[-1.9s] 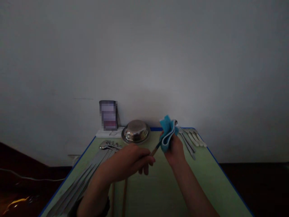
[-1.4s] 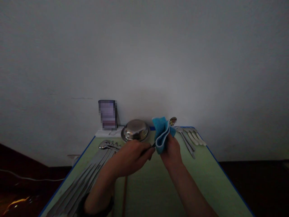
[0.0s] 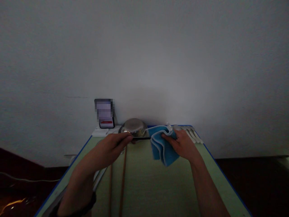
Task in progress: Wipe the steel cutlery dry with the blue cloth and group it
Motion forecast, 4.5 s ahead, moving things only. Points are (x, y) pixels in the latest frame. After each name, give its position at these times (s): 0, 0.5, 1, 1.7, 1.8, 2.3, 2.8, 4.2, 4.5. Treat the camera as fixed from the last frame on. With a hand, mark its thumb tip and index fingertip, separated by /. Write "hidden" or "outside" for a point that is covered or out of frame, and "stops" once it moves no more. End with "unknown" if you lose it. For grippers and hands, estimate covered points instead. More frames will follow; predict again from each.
blue cloth: (163, 144) (159, 132) (164, 128) (155, 131) (154, 130) (173, 125) (164, 128) (146, 156) (145, 153)
long thin steel spoon: (148, 138) (141, 138) (146, 138) (163, 119) (167, 121) (164, 142) (157, 140) (190, 131) (188, 133)
left hand: (133, 138)/(134, 143) (135, 142)/(137, 147) (139, 142)/(137, 150) (155, 146)/(153, 158) (153, 144)/(151, 153) (159, 151)/(151, 161) (155, 145)/(148, 156) (165, 159)/(159, 165) (163, 164)/(158, 169)
right hand: (163, 136)/(165, 141) (165, 127)/(160, 133) (172, 123)/(166, 126) (164, 126)/(158, 135) (162, 128)/(155, 137) (180, 121)/(176, 121) (170, 124)/(168, 123) (187, 131)/(186, 138) (185, 134)/(188, 138)

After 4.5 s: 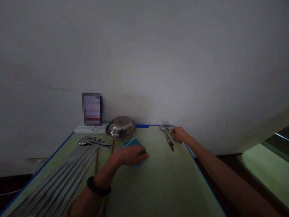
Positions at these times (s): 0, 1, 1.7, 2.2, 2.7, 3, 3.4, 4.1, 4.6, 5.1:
blue cloth: (133, 148) (135, 152) (138, 153) (135, 154) stops
long thin steel spoon: (172, 131) hidden (167, 136) stops
wide steel spoon: (92, 143) (92, 143) (92, 143) (92, 143) (92, 143) (92, 143) (88, 146) (101, 146) (97, 154) (102, 148)
steel spoon with flat handle: (100, 146) (100, 146) (100, 146) (100, 146) (100, 146) (96, 147) (91, 149) (103, 147) (100, 156) (104, 150)
wooden chopstick: (96, 165) (96, 165) (96, 165) (96, 165) (96, 165) (96, 165) (96, 165) (96, 165) (82, 208) (83, 185)
wooden chopstick: (109, 180) (109, 180) (109, 180) (109, 180) (109, 180) (109, 180) (109, 180) (109, 180) (96, 185) (87, 180)
bunch of steel table knives: (63, 180) (63, 180) (63, 180) (63, 180) (63, 180) (65, 186) (47, 180) (48, 187) (63, 189) (64, 193)
left hand: (150, 156)/(144, 162) (144, 154)/(140, 158) (142, 152)/(138, 155) (126, 145)/(121, 149) (87, 150)/(85, 143) (89, 155)/(80, 145) (97, 169)/(89, 167) (100, 165)/(84, 151) (97, 166)/(86, 155) (93, 149)/(91, 152)

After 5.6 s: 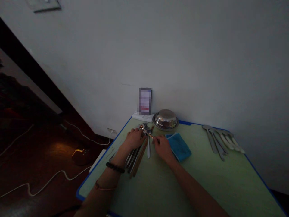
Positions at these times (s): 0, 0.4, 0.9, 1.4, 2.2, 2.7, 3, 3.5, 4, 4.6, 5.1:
blue cloth: (179, 146) (179, 146) (172, 142) (204, 136) (206, 118) (202, 129) (208, 118) (199, 122) (196, 126) (201, 156) (205, 115)
wide steel spoon: (149, 133) (162, 115) (179, 108) (211, 102) (232, 92) hidden hidden hidden hidden hidden hidden
left hand: (145, 136)/(143, 135) (162, 118)/(162, 124) (168, 123)/(167, 128) (178, 128)/(174, 134) (183, 128)/(184, 133) (192, 128)/(189, 137) (186, 118)/(184, 130) (186, 127)/(185, 137) (187, 132)/(186, 138) (185, 144)/(178, 151) (191, 125)/(187, 134)
right hand: (155, 138)/(153, 143) (166, 131)/(162, 138) (172, 158)/(172, 141) (202, 122)/(199, 127) (209, 123)/(198, 126) (214, 124)/(207, 119) (226, 116)/(214, 119) (213, 132)/(192, 131) (199, 121)/(200, 131) (197, 153)/(198, 155) (215, 116)/(207, 116)

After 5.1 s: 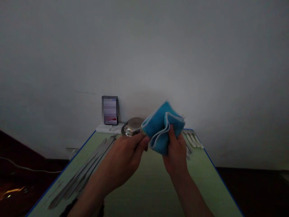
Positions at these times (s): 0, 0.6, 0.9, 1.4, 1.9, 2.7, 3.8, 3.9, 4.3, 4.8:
blue cloth: (163, 127) (163, 127) (170, 126) (166, 129) (182, 124) (157, 134) (159, 134) (160, 137) (155, 166) (172, 177)
wide steel spoon: (147, 137) (180, 122) (155, 141) (181, 121) (167, 147) (175, 122) (171, 117) (167, 117) (142, 138) (147, 154)
left hand: (148, 141)/(146, 151) (156, 148)/(158, 154) (157, 147)/(154, 158) (155, 152)/(156, 159) (160, 158)/(154, 169) (148, 149)/(149, 155) (148, 146)/(145, 155) (140, 136)/(139, 141) (144, 143)/(146, 129) (145, 176)/(140, 144)
right hand: (171, 127)/(167, 126) (176, 127)/(165, 129) (177, 125)/(171, 129) (176, 128)/(169, 129) (184, 123)/(182, 122) (167, 130)/(162, 126) (166, 130)/(161, 133) (163, 131)/(159, 137) (149, 154)/(150, 160) (168, 164)/(169, 172)

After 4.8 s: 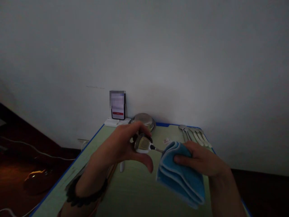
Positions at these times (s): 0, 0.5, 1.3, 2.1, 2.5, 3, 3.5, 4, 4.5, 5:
blue cloth: (180, 173) (186, 169) (168, 147) (173, 127) (172, 129) (177, 126) (172, 127) (174, 126) (175, 141) (180, 129)
wide steel spoon: (154, 148) (152, 144) (160, 125) (165, 144) (159, 131) (162, 134) (161, 136) (161, 137) (160, 138) (166, 138)
left hand: (153, 169)/(148, 139) (148, 162)/(141, 135) unknown
right hand: (175, 160)/(177, 167) (182, 158)/(185, 166) (169, 139)/(167, 143) (183, 123)/(178, 122) (175, 126)/(174, 125) (187, 125)/(178, 129) (178, 124)/(177, 120) (184, 124)/(178, 124) (176, 131)/(175, 128) (186, 124)/(181, 126)

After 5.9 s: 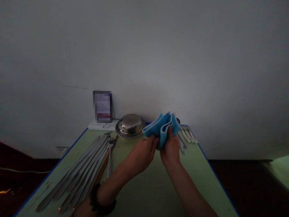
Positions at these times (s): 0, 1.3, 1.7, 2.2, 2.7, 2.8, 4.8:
blue cloth: (162, 128) (142, 155) (146, 150) (150, 157) (141, 157) (145, 164) (143, 157)
wide steel spoon: (177, 121) (137, 130) (139, 128) (139, 131) (135, 131) (133, 133) (165, 134)
left hand: (157, 139)/(157, 147) (133, 123)/(132, 125) (134, 122)/(134, 124) (131, 120)/(130, 123) (128, 118)/(128, 121) (122, 115)/(122, 119) (139, 145)/(133, 150)
right hand: (170, 124)/(164, 126) (142, 143)/(143, 146) (148, 139)/(152, 148) (148, 146)/(153, 153) (140, 147)/(143, 153) (142, 155)/(146, 160) (162, 139)/(164, 137)

